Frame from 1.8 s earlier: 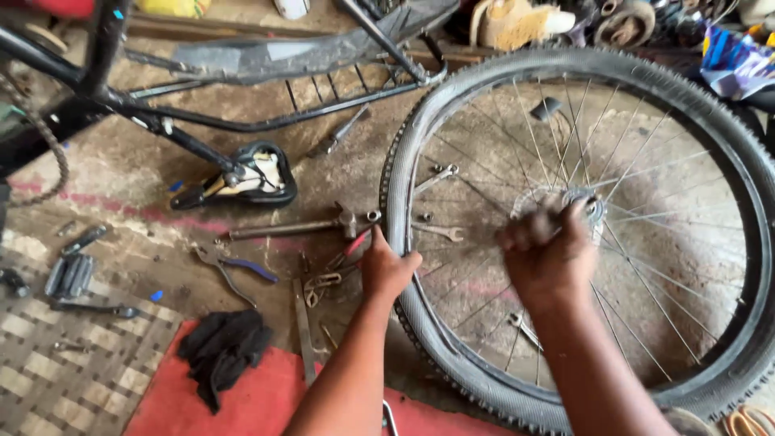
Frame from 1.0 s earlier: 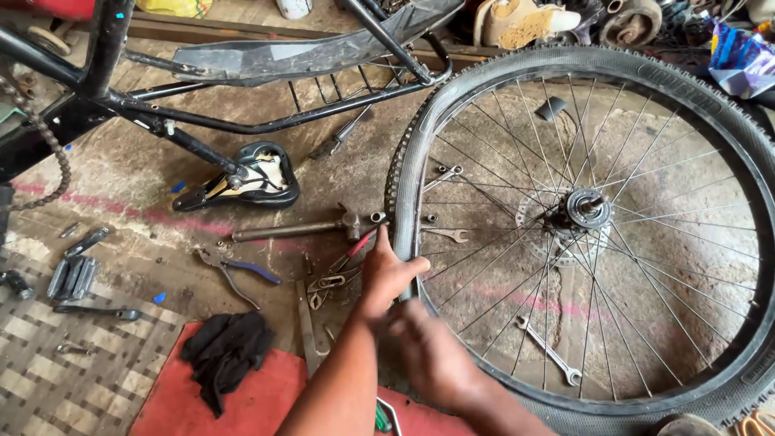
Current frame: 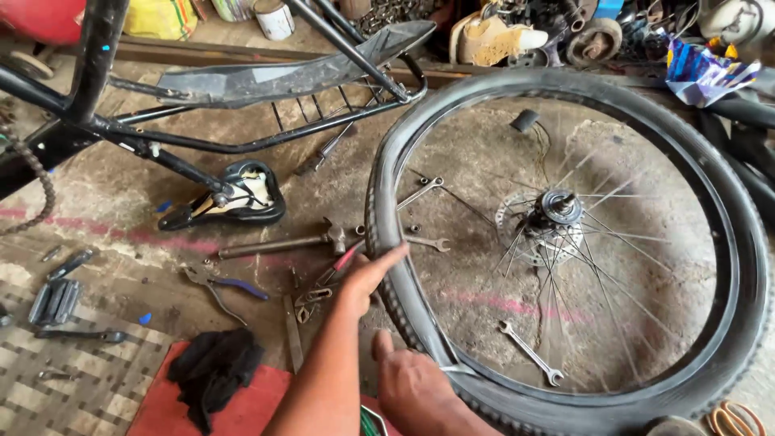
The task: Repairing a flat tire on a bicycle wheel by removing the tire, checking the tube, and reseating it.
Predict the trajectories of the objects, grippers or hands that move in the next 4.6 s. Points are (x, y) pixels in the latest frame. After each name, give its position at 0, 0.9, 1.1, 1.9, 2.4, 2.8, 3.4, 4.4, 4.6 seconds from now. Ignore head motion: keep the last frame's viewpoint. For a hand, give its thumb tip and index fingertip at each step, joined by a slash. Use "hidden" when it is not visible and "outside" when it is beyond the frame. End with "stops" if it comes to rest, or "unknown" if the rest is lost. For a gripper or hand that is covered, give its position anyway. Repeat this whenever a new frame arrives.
bicycle wheel with knobby tire: (563, 242) (571, 225) (572, 228) (567, 232) (571, 228) (569, 229) (569, 234) (568, 225) (570, 223)
metal tire lever: (446, 368) (483, 301) (482, 310) (436, 359) (471, 355) (495, 310) (394, 413) (493, 310) (492, 309)
left hand: (408, 249)/(398, 256) (428, 266)/(367, 242) (424, 269)/(370, 246) (407, 244)/(351, 241) (422, 263)/(369, 251) (430, 358)/(452, 301) (430, 342)/(447, 298) (437, 339)/(449, 295) (430, 311)/(449, 292)
right hand: (382, 378)/(388, 340) (542, 261)/(514, 262) (536, 268)/(510, 273) (392, 400)/(377, 365) (418, 316)/(417, 314) (528, 272)/(522, 274) (450, 350)/(447, 346) (512, 280)/(505, 278) (509, 278)/(504, 277)

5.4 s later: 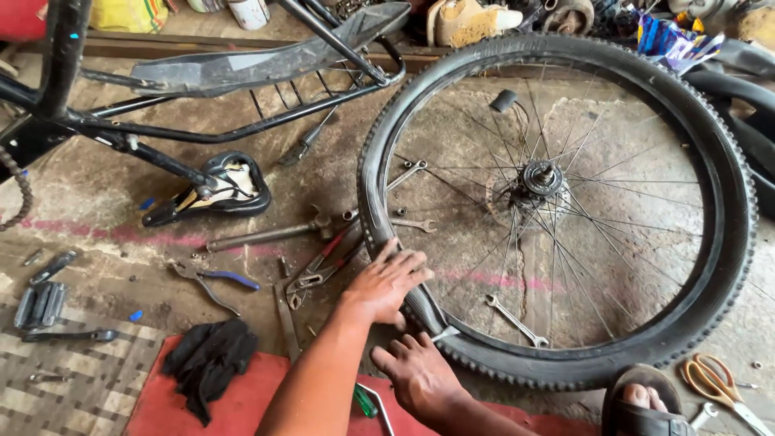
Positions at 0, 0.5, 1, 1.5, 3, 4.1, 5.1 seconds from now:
metal tire lever: (438, 337) (442, 344) (473, 284) (455, 298) (461, 287) (424, 323) (446, 341)
left hand: (403, 317)/(428, 274) (414, 312)/(427, 285) (408, 236)/(358, 242) (401, 241)/(372, 240) (395, 221)/(373, 245) (379, 228)/(386, 235) (385, 230)/(389, 233)
right hand: (394, 375)/(384, 363) (389, 342)/(383, 335) (510, 236)/(493, 236) (478, 261)/(465, 271) (500, 248)/(488, 250) (401, 392)/(397, 376) (510, 348)/(452, 369)

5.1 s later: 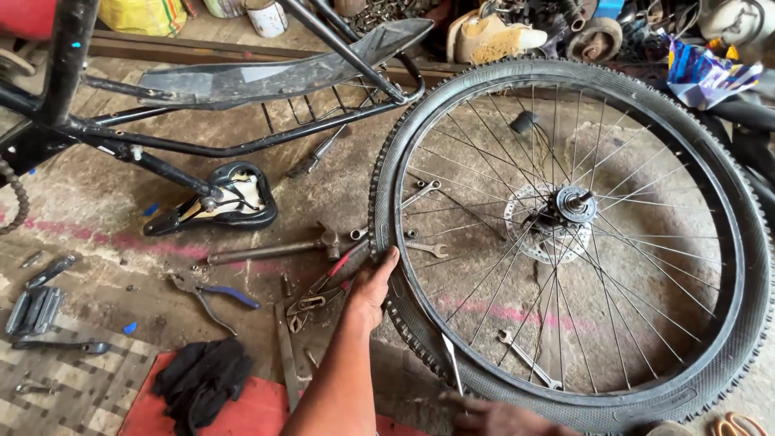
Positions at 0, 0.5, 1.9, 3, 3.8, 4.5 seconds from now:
bicycle wheel with knobby tire: (572, 236) (563, 232) (598, 270) hidden hidden hidden
metal tire lever: (454, 367) hidden (489, 340) outside outside outside
left hand: (395, 250)/(398, 251) (384, 230)/(382, 237) (429, 231)/(395, 240) unknown

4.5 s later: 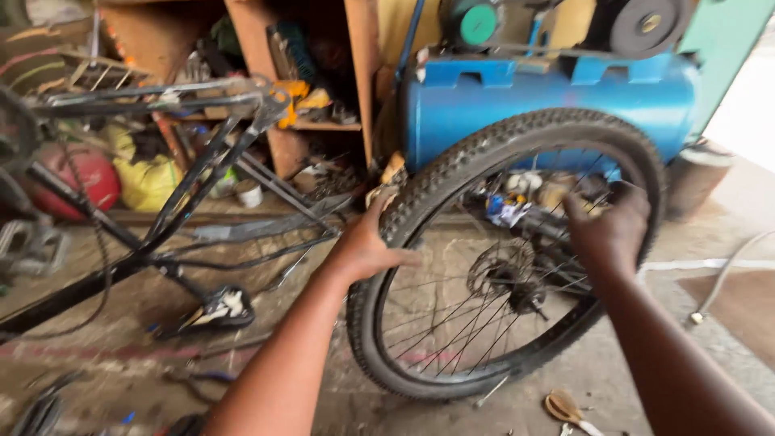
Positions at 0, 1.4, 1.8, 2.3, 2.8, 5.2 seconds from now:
bicycle wheel with knobby tire: (506, 257) (533, 229) (523, 226) (497, 266) (474, 269) hidden
left hand: (417, 262)/(395, 190) (374, 256)/(332, 201) (369, 277)/(339, 227) (365, 274)/(349, 230) (338, 299)/(315, 246) unknown
right hand: (562, 201)/(614, 190) (547, 229)/(542, 229) (491, 256)/(484, 252) (516, 243)/(527, 238) (531, 236)/(524, 249) (585, 388)/(583, 386)

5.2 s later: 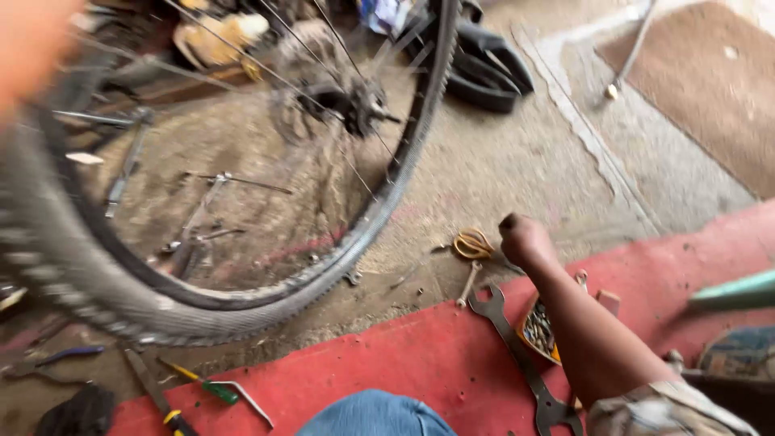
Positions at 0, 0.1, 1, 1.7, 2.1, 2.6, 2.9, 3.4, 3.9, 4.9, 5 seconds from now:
bicycle wheel with knobby tire: hidden (233, 114) hidden outside outside outside outside outside outside outside outside
right hand: (502, 227)/(501, 225) (488, 197)/(485, 198) outside outside outside outside outside outside outside/(8, 252) outside outside

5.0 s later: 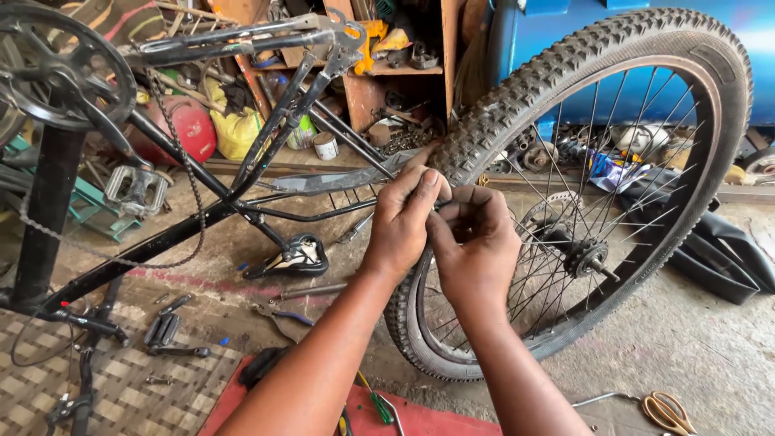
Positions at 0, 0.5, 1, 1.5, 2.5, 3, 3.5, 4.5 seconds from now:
bicycle wheel with knobby tire: (569, 202) (572, 209) (573, 213) (574, 212) (577, 215) (567, 234) (595, 235) (569, 216)
small black valve cap: (438, 205) (458, 224) (445, 253) (442, 257) (438, 257) hidden hidden hidden
left hand: (433, 175)/(441, 199) (452, 185)/(445, 157) (462, 198)/(431, 144) (463, 199)/(429, 145) (469, 202)/(436, 148) (496, 184)/(464, 132) (559, 167)/(524, 155) (434, 254)/(407, 176)
right hand: (429, 214)/(453, 197) (460, 226)/(464, 230) (446, 263)/(441, 259) (443, 264)/(439, 261) (434, 264)/(430, 267) (519, 270)/(517, 270) (583, 416)/(592, 410) (444, 269)/(440, 265)

